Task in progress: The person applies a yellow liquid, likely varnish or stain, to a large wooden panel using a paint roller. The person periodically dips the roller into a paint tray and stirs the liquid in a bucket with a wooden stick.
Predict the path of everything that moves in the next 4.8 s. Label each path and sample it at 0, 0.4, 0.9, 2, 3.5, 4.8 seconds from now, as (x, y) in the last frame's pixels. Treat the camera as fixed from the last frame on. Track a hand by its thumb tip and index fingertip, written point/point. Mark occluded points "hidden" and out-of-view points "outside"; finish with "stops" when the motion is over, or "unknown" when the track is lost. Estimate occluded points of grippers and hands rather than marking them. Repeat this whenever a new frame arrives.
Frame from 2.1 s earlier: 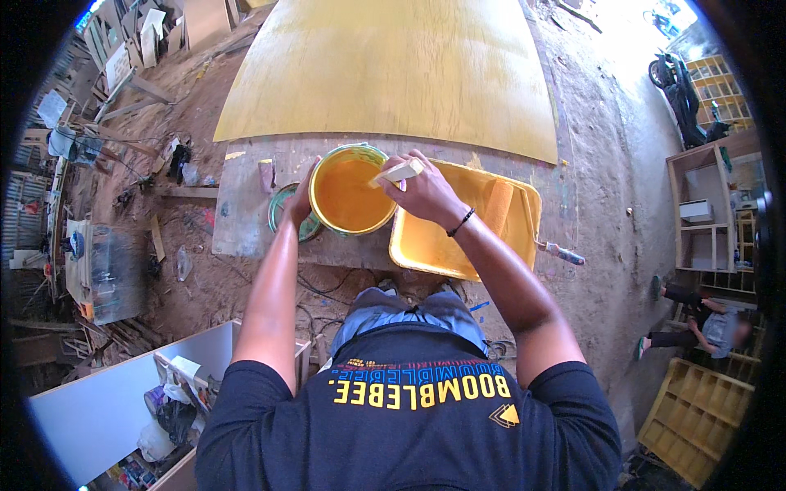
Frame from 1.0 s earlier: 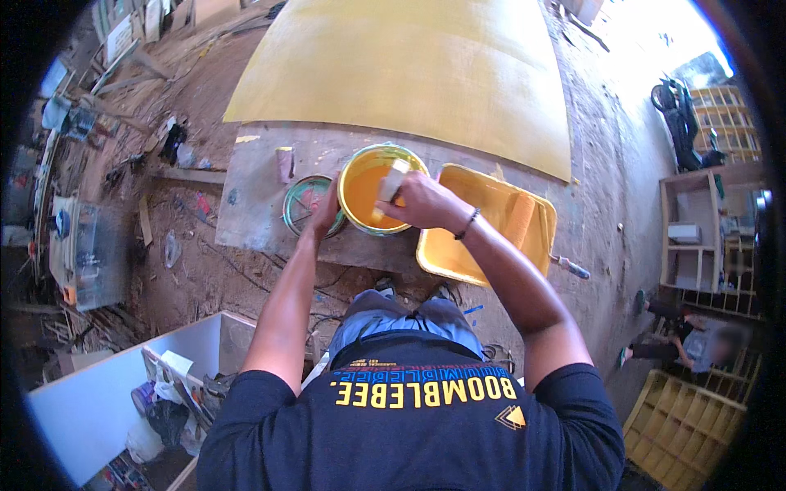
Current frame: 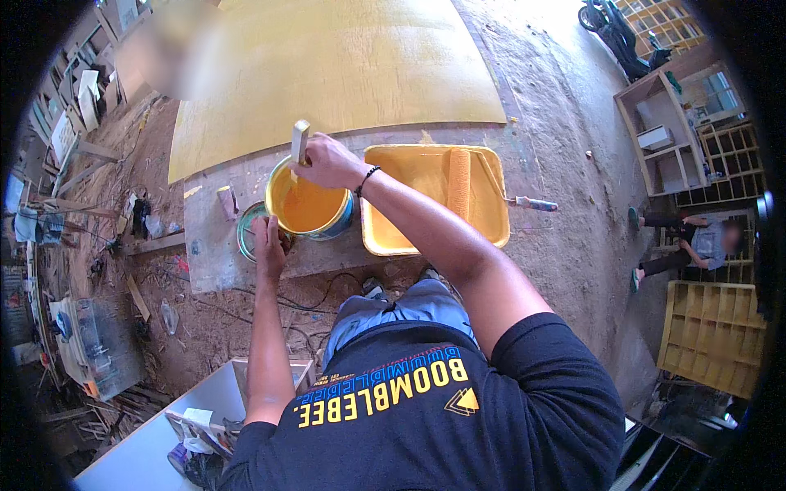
wooden stirring stick: (298, 147) (332, 154) stops
yellow paint tray: (435, 199) (435, 199) (435, 199) (435, 197) (440, 185) (440, 184)
yellow paint roller: (459, 183) (459, 183) (459, 183) (456, 198) (410, 178) (392, 175)
left hand: (278, 220)/(279, 227) (266, 229)/(269, 222) (332, 263)/(336, 265) (353, 245)/(356, 241) (355, 221)/(359, 221) (355, 222)/(357, 222)
right hand: (296, 166)/(309, 163) (333, 174)/(345, 159) (521, 189)/(528, 179) (526, 201)/(531, 193) (478, 195)/(489, 189) (460, 190)/(470, 187)

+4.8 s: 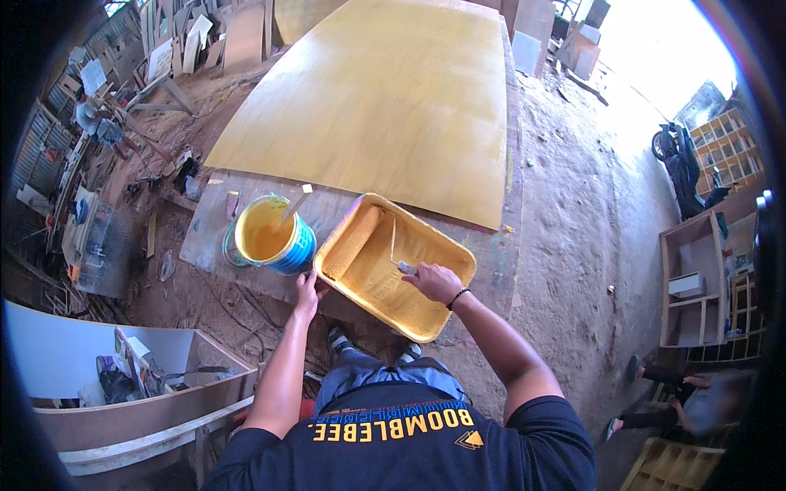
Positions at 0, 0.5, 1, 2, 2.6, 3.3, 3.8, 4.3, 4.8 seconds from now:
yellow paint roller: (352, 242) (379, 257) (388, 265) (368, 255) (406, 281) stops
left hand: (312, 269)/(316, 270) (311, 268)/(315, 270) (310, 269)/(315, 269) (312, 275)/(316, 277) (309, 275)/(313, 275) (309, 275)/(313, 273) (310, 275)/(314, 275) (309, 276)/(315, 274) (334, 300)/(347, 300)
right hand: (404, 279)/(423, 280) (438, 300)/(453, 299) (447, 308)/(464, 307) (427, 292)/(445, 291) (466, 320)/(482, 319) (465, 325)/(480, 325) stops

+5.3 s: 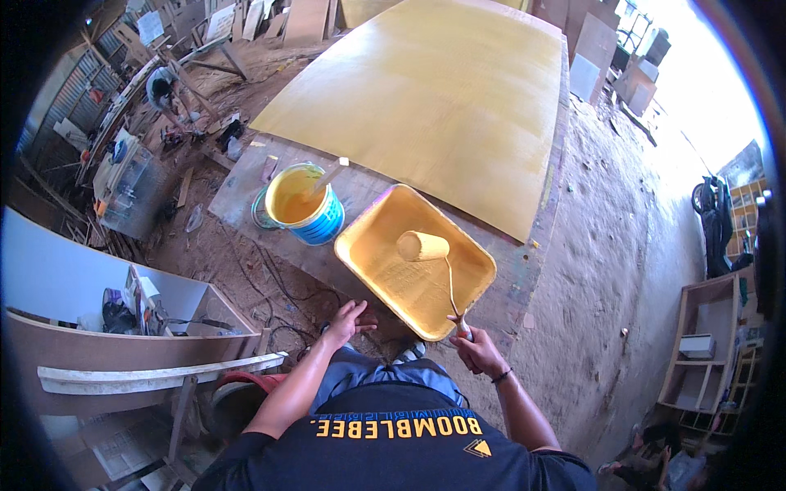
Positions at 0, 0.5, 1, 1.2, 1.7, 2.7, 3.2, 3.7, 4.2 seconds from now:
yellow paint roller: (422, 247) (365, 232) (208, 149) (201, 143) (215, 118) (246, 68) (309, 30) (344, 8) outside
left hand: (364, 301)/(365, 307) (305, 309)/(309, 314) (233, 313)/(238, 318) (222, 293)/(227, 298) (173, 254)/(174, 258) (181, 180)/(181, 184) (205, 124)/(204, 128) (239, 87)/(238, 90) (306, 23)/(305, 25)
right hand: (454, 338)/(452, 334) (377, 339)/(377, 323) (223, 248)/(231, 253) (213, 217)/(218, 222) (208, 173)/(216, 167) (219, 111)/(220, 116) (282, 58)/(285, 62) (321, 27)/(323, 30) (356, 3)/(358, 7)

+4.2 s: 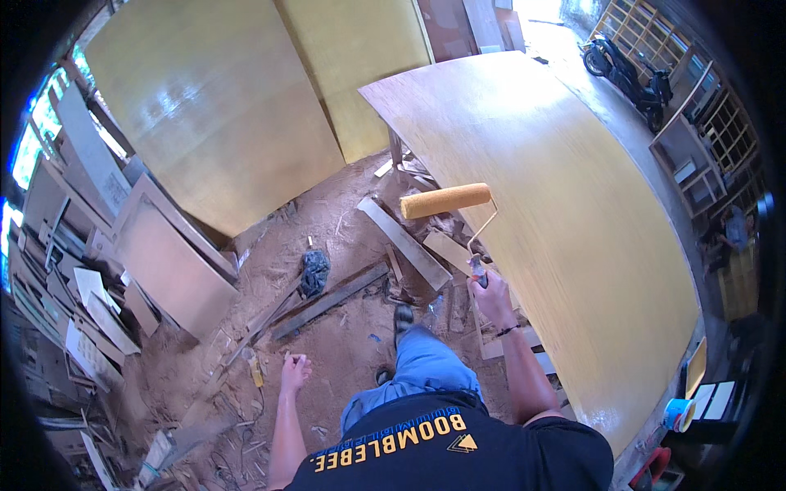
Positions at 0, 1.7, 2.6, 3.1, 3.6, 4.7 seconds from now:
yellow paint roller: (446, 200) (404, 121) (389, 131) (414, 123) (492, 86) (561, 69)
left hand: (304, 357)/(305, 358) (400, 87)/(402, 96) (400, 91)/(401, 101) (402, 88)/(399, 97) (426, 81)/(422, 83) (413, 82)/(410, 80)
right hand: (473, 280)/(478, 281) (355, 134)/(348, 145) (337, 137)/(332, 148) (366, 134)/(362, 146) (469, 102)/(464, 113) (553, 78)/(547, 84)

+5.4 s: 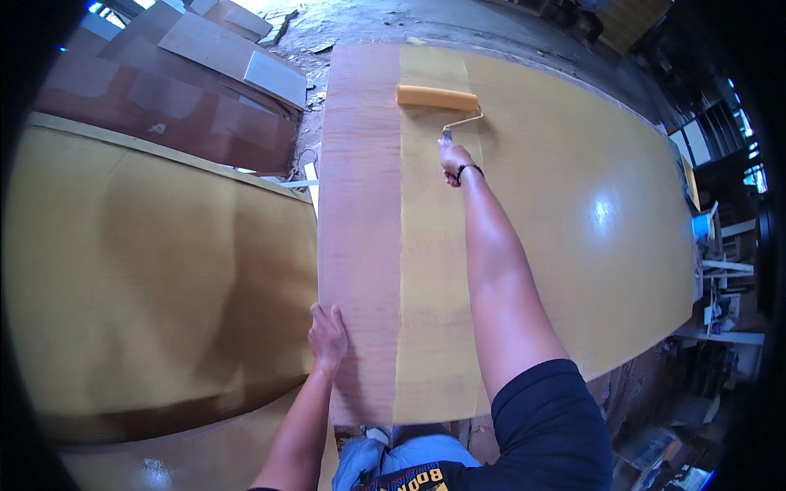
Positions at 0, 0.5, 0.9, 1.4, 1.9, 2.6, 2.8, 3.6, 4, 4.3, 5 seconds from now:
yellow paint roller: (437, 98) (449, 286) (438, 396) (429, 412) (397, 392) (382, 126) (392, 77) (383, 43) (388, 45) (394, 80) (391, 377)
left hand: (336, 309)/(321, 306) (344, 374)/(329, 364) (340, 391)/(336, 389) (338, 390)/(334, 388) (329, 392)/(338, 387) (332, 409)/(334, 412) (334, 416)/(338, 418) (338, 421)/(342, 425) (336, 421)/(340, 425) (335, 413)/(337, 416) (305, 460)/(304, 458)
right hand: (441, 138)/(444, 163) (452, 346)/(455, 356) (435, 449)/(441, 449) (426, 468)/(431, 469) (399, 450)/(409, 447) (382, 172)/(385, 190) (387, 107)/(390, 127) (394, 69)/(405, 71) (398, 78)/(405, 74) (396, 126)/(406, 124) (403, 429)/(411, 422)

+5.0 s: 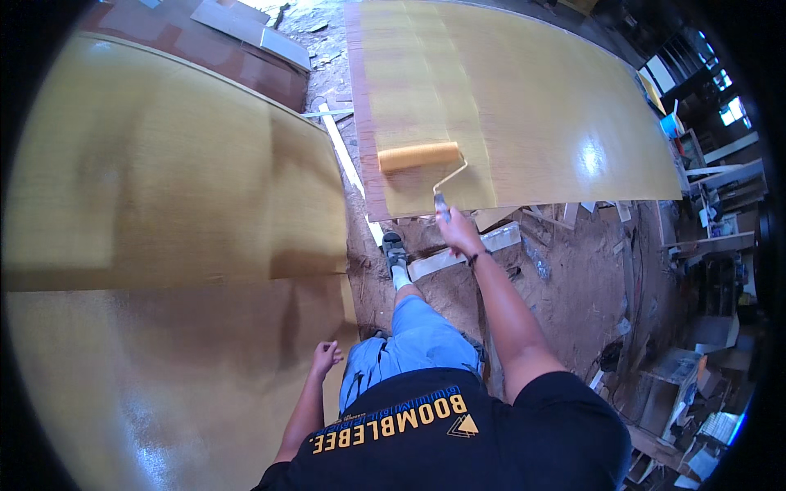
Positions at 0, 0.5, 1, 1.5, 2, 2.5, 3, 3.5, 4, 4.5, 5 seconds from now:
yellow paint roller: (419, 156) (413, 217) (390, 150) (366, 51) (355, 7) outside (362, 19) (376, 91) (394, 190) (399, 213) (397, 219)
left hand: (334, 340)/(333, 344) (325, 349)/(324, 352) (323, 355)/(322, 358) (335, 331)/(336, 334) (370, 251)/(383, 258) (373, 243)/(383, 251) (371, 245)/(384, 251) (342, 279)/(348, 280) (394, 281)/(402, 284) (413, 275)/(420, 286) (425, 278)/(425, 290)
right hand: (438, 218)/(444, 218) (433, 288)/(431, 297) (398, 202)/(397, 221) (374, 79)/(373, 95) (362, 22)/(362, 34) (357, 13)/(356, 23) (367, 36)/(368, 51) (389, 130)/(392, 150) (408, 254)/(410, 274) (415, 289)/(420, 289) (426, 292)/(430, 290)

